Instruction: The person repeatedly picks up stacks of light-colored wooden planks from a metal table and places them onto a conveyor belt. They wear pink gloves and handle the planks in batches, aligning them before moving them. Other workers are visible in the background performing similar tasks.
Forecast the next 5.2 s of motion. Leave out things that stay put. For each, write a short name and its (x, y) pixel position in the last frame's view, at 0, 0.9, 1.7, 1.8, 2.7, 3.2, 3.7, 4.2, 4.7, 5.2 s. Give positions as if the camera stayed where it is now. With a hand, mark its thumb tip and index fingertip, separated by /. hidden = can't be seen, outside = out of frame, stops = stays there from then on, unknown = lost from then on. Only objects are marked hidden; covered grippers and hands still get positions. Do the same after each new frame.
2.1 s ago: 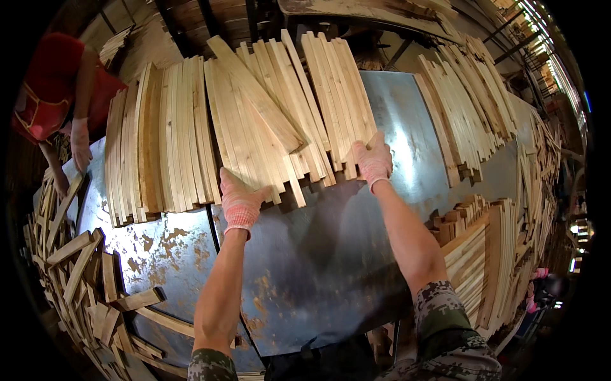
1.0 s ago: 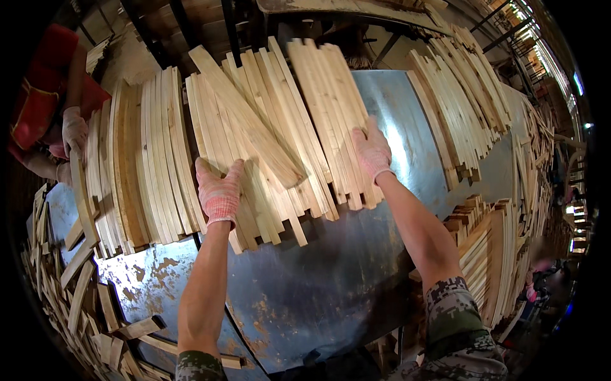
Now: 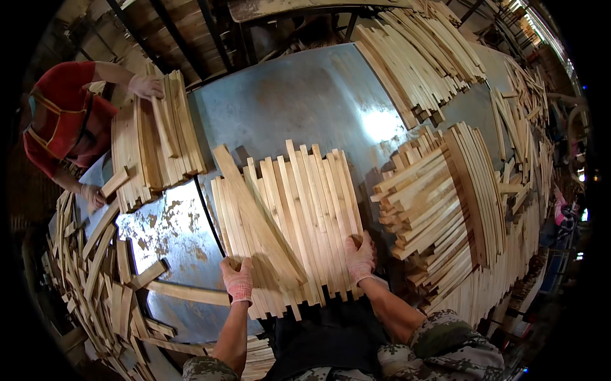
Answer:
batch of light wooden planks: (289, 229) (307, 252) (299, 241) (295, 239) (297, 252) (300, 269) (266, 332) outside outside outside
single wide wooden plank: (258, 217) (288, 236) (432, 250) (427, 248) hidden hidden hidden hidden hidden hidden
left hand: (247, 259)/(229, 257) (331, 270)/(301, 246) (460, 257)/(451, 241) (452, 258)/(444, 239) (249, 277)/(236, 269) (263, 292)/(255, 279) (253, 371)/(234, 356) outside outside outside
right hand: (348, 239)/(367, 230) (347, 274)/(359, 252) (335, 272)/(341, 260) (337, 271)/(344, 258) (360, 242)/(370, 225) (363, 251)/(359, 248) (325, 290)/(316, 280) outside outside outside

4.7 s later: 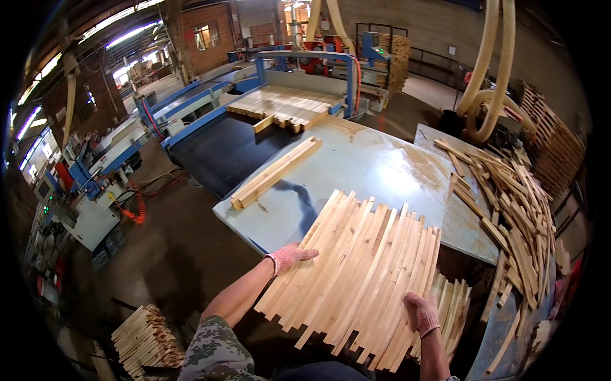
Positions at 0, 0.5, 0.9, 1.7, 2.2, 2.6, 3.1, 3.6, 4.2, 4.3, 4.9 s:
batch of light wooden planks: (355, 278) (357, 242) (349, 215) (311, 195) (316, 201) (316, 199) stops
left hand: (318, 253)/(312, 248) (327, 217)/(314, 203) (321, 186)/(309, 163) (274, 172)/(266, 171) (276, 178)/(271, 170) stops
right hand: (410, 294)/(413, 288) (404, 259)/(413, 252) (402, 238)/(408, 231) (374, 213)/(378, 216) (387, 214)/(402, 228) (386, 214)/(399, 229) (380, 212)/(392, 227) (376, 210)/(389, 227) stops

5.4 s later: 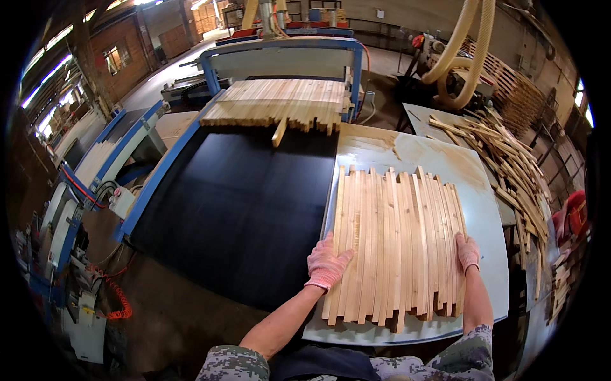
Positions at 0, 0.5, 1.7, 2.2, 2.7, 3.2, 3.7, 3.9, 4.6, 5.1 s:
batch of light wooden planks: (396, 245) (366, 241) (209, 186) hidden hidden hidden hidden hidden hidden hidden
small bunch of long wooden strips: (341, 243) (315, 237) hidden hidden hidden hidden hidden hidden hidden hidden
left hand: (351, 253)/(328, 234) (323, 245)/(301, 219) (233, 194)/(238, 185) (357, 289)/(368, 284) (428, 355)/(428, 352) (459, 370)/(455, 368) outside outside outside outside
right hand: (460, 233)/(464, 242) (439, 239)/(446, 252) (241, 234)/(243, 228) (338, 364)/(338, 359) outside outside outside unknown

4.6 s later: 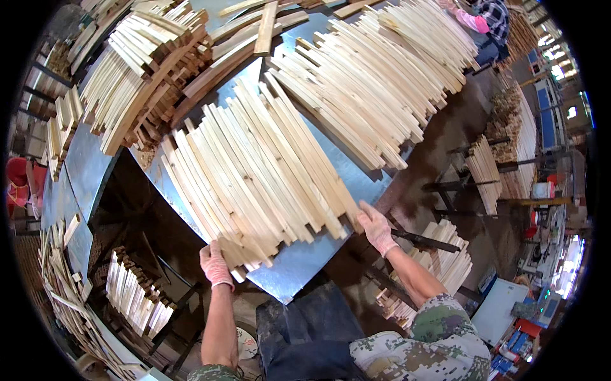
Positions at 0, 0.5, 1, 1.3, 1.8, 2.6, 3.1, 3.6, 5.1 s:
batch of pale knotty wooden planks: (256, 176) (249, 179) (259, 227) (263, 251) (218, 308) outside outside outside outside
left hand: (214, 240)/(218, 245) (195, 214)/(183, 220) (230, 269)/(230, 263) (242, 292)/(244, 281) (226, 339)/(219, 325) outside outside outside outside
right hand: (359, 213)/(362, 203) (319, 151)/(323, 137) (326, 220)/(329, 207) (335, 234)/(331, 222) (302, 251)/(294, 239) outside outside outside outside

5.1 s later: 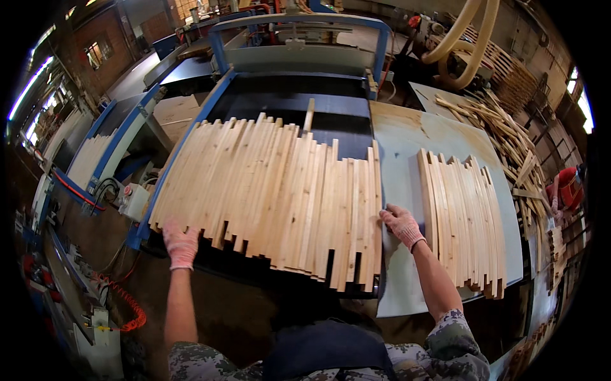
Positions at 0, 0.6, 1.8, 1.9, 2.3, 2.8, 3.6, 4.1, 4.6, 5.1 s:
batch of light wooden planks: (234, 186) (263, 100) stops
left hand: (194, 228)/(174, 213) (145, 204)/(125, 191) (260, 306)/(261, 305) (260, 316)/(258, 318) (262, 314)/(262, 316) (267, 313)/(267, 316) (272, 321)/(272, 324) (270, 306)/(271, 310) (276, 295)/(277, 300) (275, 301)/(276, 306)
right hand: (381, 213)/(389, 208) (376, 194)/(380, 205) (392, 199)/(392, 196) (392, 201)/(393, 198) (390, 202)/(392, 196) (390, 202)/(393, 195) (385, 179)/(394, 171) (361, 134)/(376, 132) (363, 132)/(369, 135) (358, 134)/(372, 129)

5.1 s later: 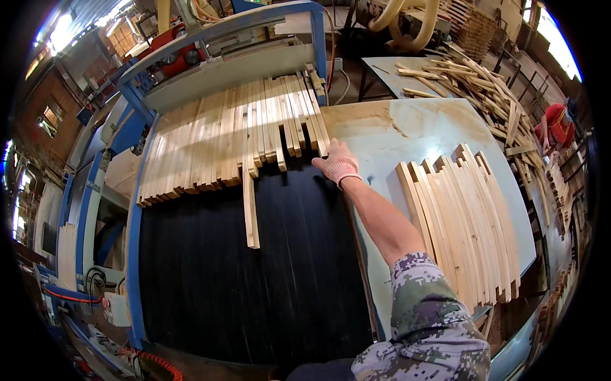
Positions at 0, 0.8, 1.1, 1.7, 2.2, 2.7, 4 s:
batch of pale knotty wooden planks: (461, 226) (461, 226) (461, 226) (461, 226) (433, 230) (412, 234) (399, 201)
left hand: (285, 346)/(288, 348) (303, 348)/(304, 351) (302, 353)/(303, 354) (304, 368)/(314, 365) (397, 295)/(382, 275) (390, 282)/(378, 264) (405, 255)/(376, 232)
right hand: (315, 160)/(331, 146) (383, 260)/(390, 241) (400, 272)/(408, 254) (444, 286)/(448, 260) (498, 215)/(497, 223) (477, 219)/(477, 222) (440, 161)/(447, 154)

